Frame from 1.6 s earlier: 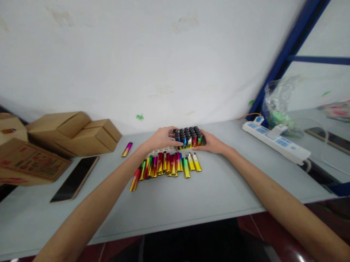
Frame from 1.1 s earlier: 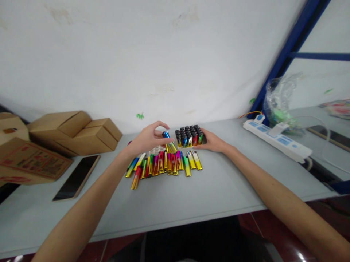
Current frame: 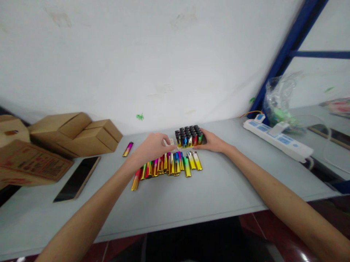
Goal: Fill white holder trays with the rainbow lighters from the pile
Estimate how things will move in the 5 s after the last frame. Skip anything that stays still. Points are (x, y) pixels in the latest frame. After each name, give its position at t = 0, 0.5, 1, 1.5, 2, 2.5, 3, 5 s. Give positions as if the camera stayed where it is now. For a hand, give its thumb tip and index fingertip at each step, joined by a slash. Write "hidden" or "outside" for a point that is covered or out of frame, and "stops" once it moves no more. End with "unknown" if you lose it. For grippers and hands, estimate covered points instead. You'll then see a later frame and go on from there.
silver and pink lighters: (179, 139) (178, 137) (177, 135) (181, 147) (188, 157) (184, 161) (184, 161) hidden
left hand: (178, 147)/(170, 149) (183, 145)/(183, 133) (181, 140)/(179, 132) (187, 154)/(184, 144) (190, 158)/(189, 151) (182, 143)/(175, 131) (181, 141)/(180, 133) unknown

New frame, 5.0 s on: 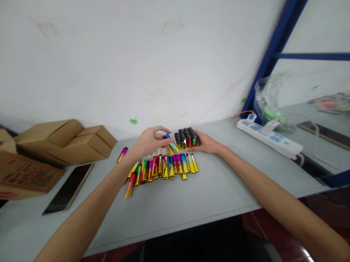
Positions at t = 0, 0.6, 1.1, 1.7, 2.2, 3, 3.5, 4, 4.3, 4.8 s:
silver and green lighters: hidden (184, 142) (182, 139) (174, 146) (183, 162) (186, 167) stops
magenta and gold lighters: hidden hidden hidden (178, 140) (178, 140) (177, 138) (172, 134) (178, 161) (176, 165) (176, 165)

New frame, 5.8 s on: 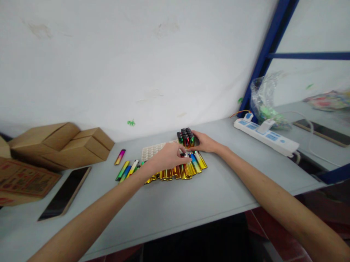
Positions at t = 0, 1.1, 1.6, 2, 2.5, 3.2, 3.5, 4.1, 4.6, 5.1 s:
silver and gold lighter: (186, 163) (202, 192) stops
green and gold lighter: (180, 139) (175, 132) (193, 158) (218, 180) stops
red and gold lighters: hidden hidden hidden (187, 141) (185, 140) (190, 160) (193, 162) stops
left hand: (191, 159)/(186, 156) (179, 134)/(175, 131) (197, 158)/(191, 150) (193, 151)/(185, 147) (184, 143)/(182, 136) (196, 157)/(189, 150) (194, 157)/(188, 152) (190, 144)/(182, 127) (190, 143)/(187, 129) (182, 131)/(178, 125)
right hand: (187, 151)/(185, 134) (187, 151)/(185, 133) (189, 150)/(185, 134) (188, 150)/(185, 134) (188, 151)/(185, 133) (188, 150)/(185, 134) (188, 150)/(185, 134) (188, 151)/(185, 133) (194, 139)/(188, 127) (198, 125)/(191, 126)

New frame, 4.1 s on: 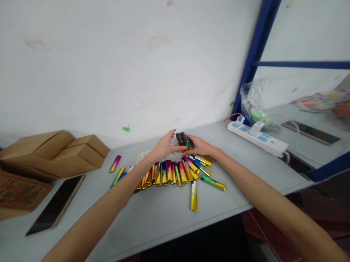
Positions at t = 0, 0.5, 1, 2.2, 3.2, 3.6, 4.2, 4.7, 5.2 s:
red and gold lighters: hidden (178, 138) (172, 136) (178, 167) (178, 167) hidden hidden hidden hidden
red and gold lighters: hidden hidden (183, 144) (181, 142) (167, 157) (173, 166) (173, 169) stops
left hand: (185, 148)/(178, 131) (185, 147)/(182, 134) (177, 135)/(173, 130) (185, 149)/(179, 133) (172, 156)/(169, 150) (178, 164)/(172, 159) (177, 155)/(172, 154) (185, 147)/(182, 139) (179, 142)/(174, 139)
right hand: (183, 155)/(180, 138) (189, 143)/(183, 131) (193, 130)/(186, 131) (191, 130)/(186, 132) stops

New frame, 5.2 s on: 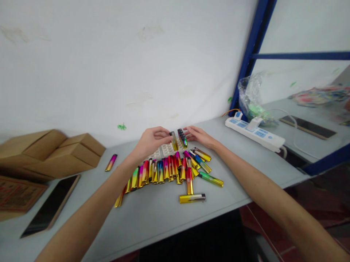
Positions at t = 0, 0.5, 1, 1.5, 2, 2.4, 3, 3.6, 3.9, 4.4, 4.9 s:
silver and gold lighters: (173, 141) (163, 162) (164, 167) (163, 168) (163, 168) hidden hidden hidden hidden hidden hidden
green and gold lighters: (185, 142) (185, 142) (185, 142) (185, 142) (180, 135) (161, 142) (155, 164) (157, 168) stops
blue and gold lighters: hidden hidden hidden hidden (185, 140) (185, 140) (185, 140) (185, 140) (185, 140) (180, 135) (164, 156)
left hand: (176, 139)/(171, 136) (163, 156)/(162, 154) (165, 156)/(163, 156) (186, 145)/(177, 127) (184, 138)/(180, 130) (166, 141)/(163, 139) (158, 163)/(156, 162) (163, 144)/(160, 145) (187, 146)/(179, 129) (185, 140)/(180, 136) (168, 154)/(166, 150)

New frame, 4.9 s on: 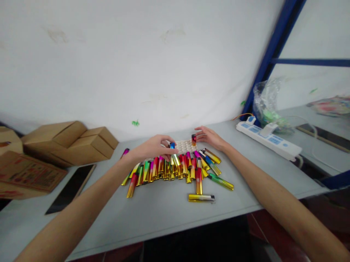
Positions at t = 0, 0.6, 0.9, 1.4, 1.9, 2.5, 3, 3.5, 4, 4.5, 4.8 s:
blue and gold lighters: (174, 154) (186, 157) (186, 157) (186, 157) hidden hidden hidden hidden hidden hidden hidden
red and gold lighter: (194, 140) (194, 140) (194, 140) (193, 143) (192, 158) (192, 158) (192, 158) hidden hidden hidden hidden
left hand: (180, 152)/(177, 148) (189, 154)/(181, 154) (195, 144)/(190, 134) (198, 139)/(194, 136) (194, 146)/(192, 147) (144, 142)/(135, 155) (149, 150)/(147, 157) (153, 155)/(158, 154) (151, 153)/(155, 146) (152, 155)/(155, 152) (129, 157)/(127, 161)
right hand: (200, 128)/(196, 130) (199, 128)/(196, 131) (200, 127)/(195, 131) (200, 127)/(195, 131) (199, 127)/(195, 131) (193, 140)/(201, 147) (197, 140)/(194, 138) (187, 149)/(183, 149) (189, 143)/(186, 142) (162, 146)/(160, 143) (162, 154)/(157, 147)

